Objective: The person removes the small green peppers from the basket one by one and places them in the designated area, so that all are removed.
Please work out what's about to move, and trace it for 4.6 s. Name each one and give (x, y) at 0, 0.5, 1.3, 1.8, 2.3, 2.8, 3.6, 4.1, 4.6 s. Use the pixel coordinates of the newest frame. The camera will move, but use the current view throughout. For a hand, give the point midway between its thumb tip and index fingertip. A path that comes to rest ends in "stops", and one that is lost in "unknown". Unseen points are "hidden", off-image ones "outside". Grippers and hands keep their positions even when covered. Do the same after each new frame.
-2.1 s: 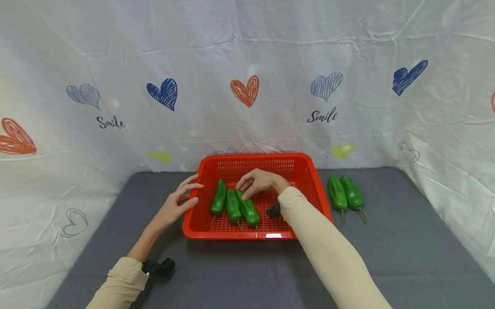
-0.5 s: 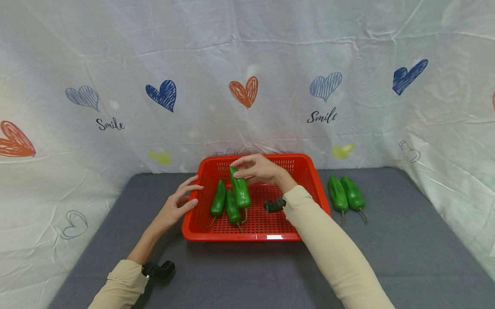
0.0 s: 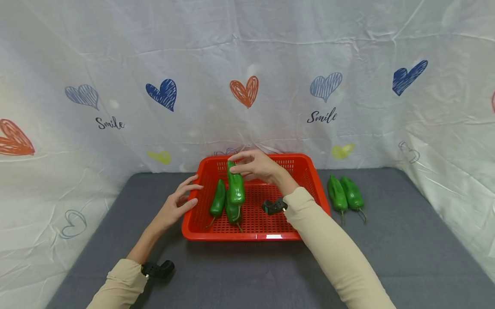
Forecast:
green pepper: (236, 185) (234, 181) (273, 183) (297, 184) (317, 184) (338, 186) (360, 191) (371, 191) (374, 192)
right hand: (228, 166) (228, 159) (264, 162) (289, 162) (309, 162) (329, 164) (355, 171) (366, 173) (366, 176)

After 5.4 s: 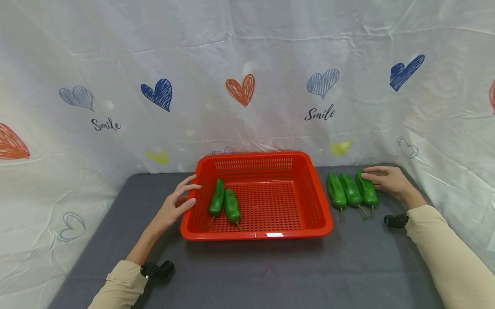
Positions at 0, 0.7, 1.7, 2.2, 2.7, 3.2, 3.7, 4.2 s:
right hand: (361, 173) (368, 173) (362, 155) (341, 150) (316, 144) (291, 139) (265, 143) (246, 151)

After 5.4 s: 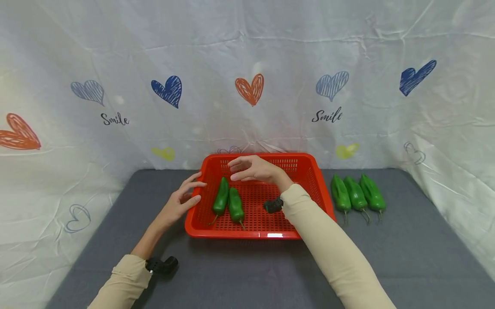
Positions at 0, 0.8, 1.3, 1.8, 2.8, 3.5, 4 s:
right hand: (230, 173) (230, 188) (230, 192) (231, 193) (233, 194) (232, 188) (232, 188)

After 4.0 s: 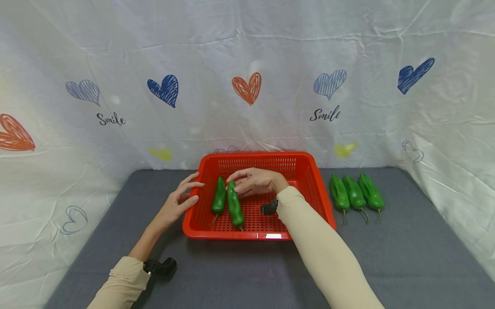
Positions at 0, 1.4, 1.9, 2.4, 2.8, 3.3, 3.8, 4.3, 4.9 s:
green pepper: (234, 206) (233, 224) (233, 224) (233, 224) (233, 224) (232, 224) (229, 217) (232, 188) (246, 162)
right hand: (230, 187) (229, 200) (229, 205) (233, 210) (233, 218) (233, 224) (233, 214) (235, 189) (249, 164)

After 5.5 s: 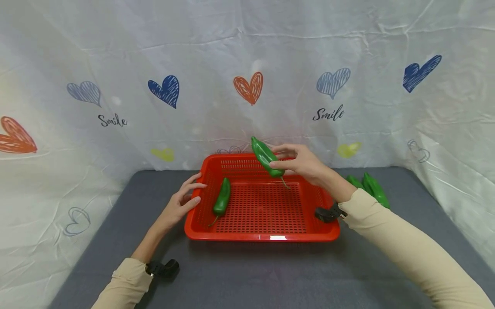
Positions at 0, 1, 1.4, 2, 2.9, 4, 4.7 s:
green pepper: (267, 158) (326, 153) (350, 164) (390, 178) (392, 193) stops
right hand: (269, 159) (329, 155) (354, 165) (391, 179) (396, 182) (331, 139) (287, 140)

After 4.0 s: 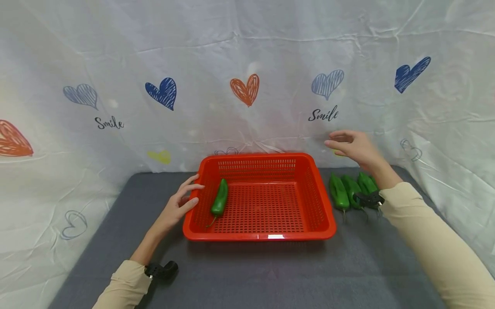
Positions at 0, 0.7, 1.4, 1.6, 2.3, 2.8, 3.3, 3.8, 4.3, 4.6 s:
right hand: (327, 139) (283, 141) (254, 148) (244, 153) (224, 169) (218, 173) (223, 180) (216, 185) stops

